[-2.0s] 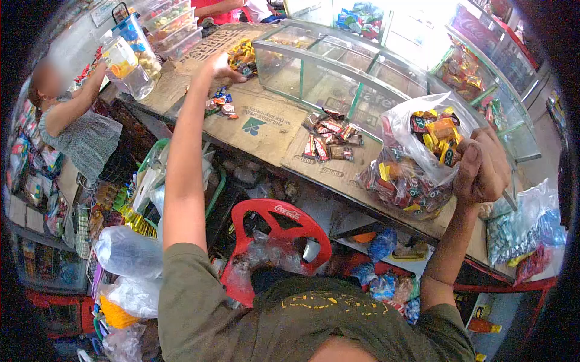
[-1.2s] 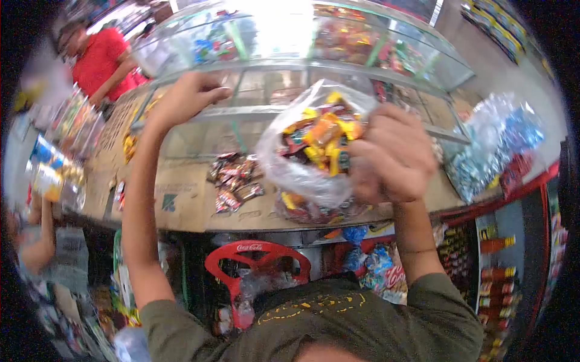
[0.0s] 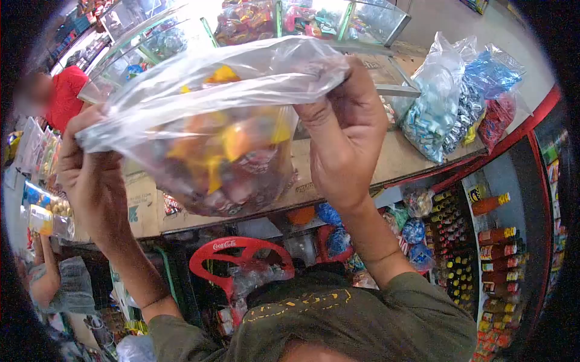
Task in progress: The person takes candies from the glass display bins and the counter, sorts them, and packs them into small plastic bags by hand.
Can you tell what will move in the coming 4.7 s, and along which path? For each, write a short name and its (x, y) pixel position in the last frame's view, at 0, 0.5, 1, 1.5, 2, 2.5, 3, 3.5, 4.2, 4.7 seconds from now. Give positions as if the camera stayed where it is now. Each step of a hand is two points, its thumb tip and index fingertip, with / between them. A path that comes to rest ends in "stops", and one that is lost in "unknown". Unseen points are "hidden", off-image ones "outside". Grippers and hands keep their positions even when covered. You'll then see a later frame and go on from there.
clear bag of yellow and dark red candies: (222, 136) (241, 283) (255, 293) (254, 297) (229, 227) (239, 207) (246, 205) (237, 208) stops
large empty clear plastic bag: hidden hidden hidden hidden (242, 282) (242, 282) (242, 282) (242, 282) (250, 277) (231, 293)
left hand: (94, 139)/(98, 117) (171, 290)/(179, 284) (224, 290)/(233, 294) (232, 299)/(236, 297) (211, 310)/(214, 308) (207, 309)/(210, 307) (214, 304)/(217, 303) (214, 304)/(216, 303) (263, 274)/(261, 275) (228, 300)/(229, 287)
right hand: (292, 97)/(298, 62) (271, 255)/(261, 239) (255, 297)/(250, 276) (249, 291)/(239, 288) (226, 226)/(220, 219) (236, 212)/(238, 210) (238, 204)/(239, 196) (238, 220)/(240, 204) (283, 260)/(275, 252) (241, 268)/(228, 254)

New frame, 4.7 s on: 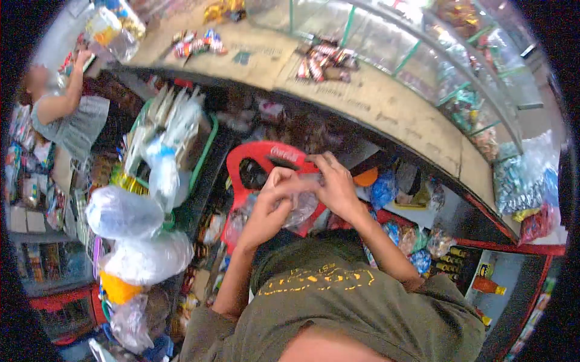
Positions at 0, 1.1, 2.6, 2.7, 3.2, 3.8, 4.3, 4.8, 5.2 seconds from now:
large empty clear plastic bag: (299, 197) (421, 137) (186, 165) (170, 174) (194, 132) hidden hidden hidden hidden
bunch of brown wrapped candies: (324, 61) (324, 61) (309, 65) (315, 67) (337, 81) (368, 71) (396, 59) (403, 54) (400, 57)
small clear bag of brown candies: (239, 222) (239, 222) (239, 222) (239, 222) (239, 222) (239, 222) (239, 222) (235, 224) (227, 217)
left hand: (291, 202)/(306, 189) (371, 133)/(432, 105) (151, 209)/(142, 185) (142, 215)/(136, 196) (149, 118)/(149, 113) (210, 149)/(209, 149) (247, 255)/(245, 253) (235, 237)/(235, 230) (234, 221)/(226, 213)
right hand: (314, 181)/(312, 159) (447, 174)/(475, 134) (295, 76)/(287, 56) (303, 78)/(296, 62) (327, 97)/(320, 78) (348, 77)/(350, 69) (362, 61)/(363, 51) (372, 57)/(371, 50) (368, 59)/(370, 49)

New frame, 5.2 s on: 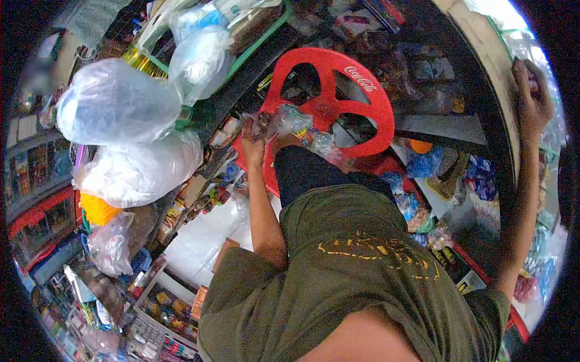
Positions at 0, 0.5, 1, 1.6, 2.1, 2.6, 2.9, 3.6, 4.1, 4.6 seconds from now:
bunch of brown wrapped candies: (532, 83) (538, 83) hidden (531, 86) (528, 94) (544, 164) (470, 204) (438, 163) (431, 162) (428, 162)
small clear bag of brown candies: (258, 127) (362, 150) (513, 203) (527, 208) (508, 176) (509, 174) (490, 197) (448, 173) (453, 173) (449, 167)
single brown wrapped candy: hidden hidden hidden hidden hidden (549, 138) (549, 138) (549, 138) (540, 118) hidden
left hand: (261, 133)/(254, 120) (306, 153)/(302, 82) (495, 201)/(499, 109) (528, 201)/(522, 109) (505, 169)/(505, 93) (502, 176)/(502, 99) (466, 201)/(497, 135) (430, 190)/(465, 141) (426, 180)/(444, 116) (425, 172)/(431, 100)

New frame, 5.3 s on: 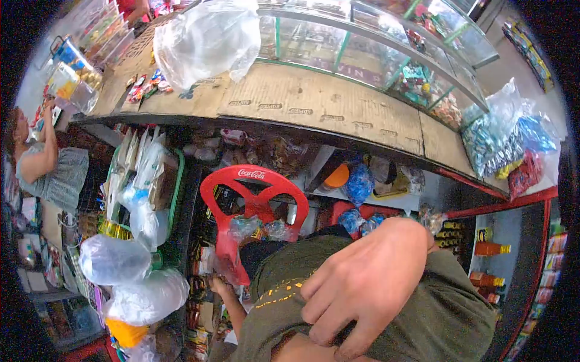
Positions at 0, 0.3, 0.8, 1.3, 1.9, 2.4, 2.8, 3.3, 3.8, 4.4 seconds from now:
small clear bag of brown candies: (222, 270) (228, 269) (227, 259) (227, 259) (224, 261) stops
left hand: (215, 275)/(209, 272) (220, 273)/(215, 271) (229, 250)/(226, 246) (228, 259)/(226, 257) (226, 261)/(224, 261) (237, 247)/(230, 245) (286, 238)/(283, 223) (242, 234)/(228, 232) (239, 219)/(234, 221) (189, 158)/(192, 151)
right hand: (366, 352)/(348, 354) (359, 345)/(333, 349) (435, 302)/(417, 306) (402, 359)/(383, 360) (371, 206)/(363, 207) (328, 167)/(351, 168) (325, 158)/(337, 160) (323, 157)/(337, 157) (325, 159)/(339, 163) (339, 210)/(333, 186)

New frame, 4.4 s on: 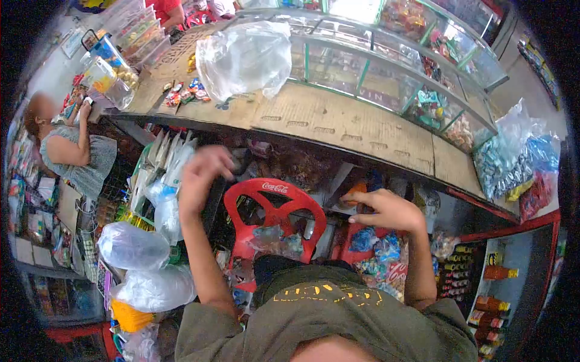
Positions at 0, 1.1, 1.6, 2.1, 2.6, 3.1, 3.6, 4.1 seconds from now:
large empty clear plastic bag: (245, 60) (403, 127) (425, 157) (395, 131) (304, 155) (331, 185) (421, 144) (425, 137)
left hand: (223, 162)/(225, 156) (374, 82)/(390, 84) (407, 115)/(414, 107) (391, 89)/(407, 92) (318, 192)/(323, 180) (321, 171)/(329, 163) (395, 87)/(389, 85) (380, 89)/(378, 83)
right hand: (353, 221)/(349, 199) (441, 153)/(438, 112) (407, 9)/(398, 4) (401, 5)/(392, 1) outside outside outside outside

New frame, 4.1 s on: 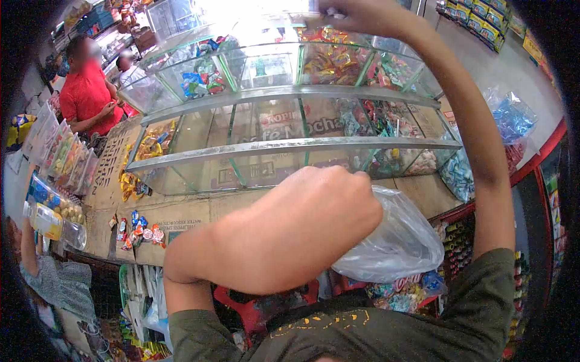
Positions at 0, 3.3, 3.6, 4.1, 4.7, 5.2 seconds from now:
large empty clear plastic bag: (397, 240) (326, 275) (334, 288) (335, 281) stops
handful of red and yellow candy packets: (333, 56) hidden (279, 212) (275, 220) (277, 226) (277, 226)
yellow candy with brown edges: hidden (318, 207) (318, 207) (318, 207) (264, 248) (300, 199)
left hand: (339, 225)/(333, 214) (347, 317)/(355, 312) (351, 345)/(361, 333) (359, 338)/(363, 320) (353, 335)/(358, 316) (360, 331)/(361, 320)
right hand: (321, 24)/(337, 20) outside (278, 212)/(262, 197) (279, 219)/(268, 204) (278, 246)/(272, 235) (302, 206)/(306, 200)

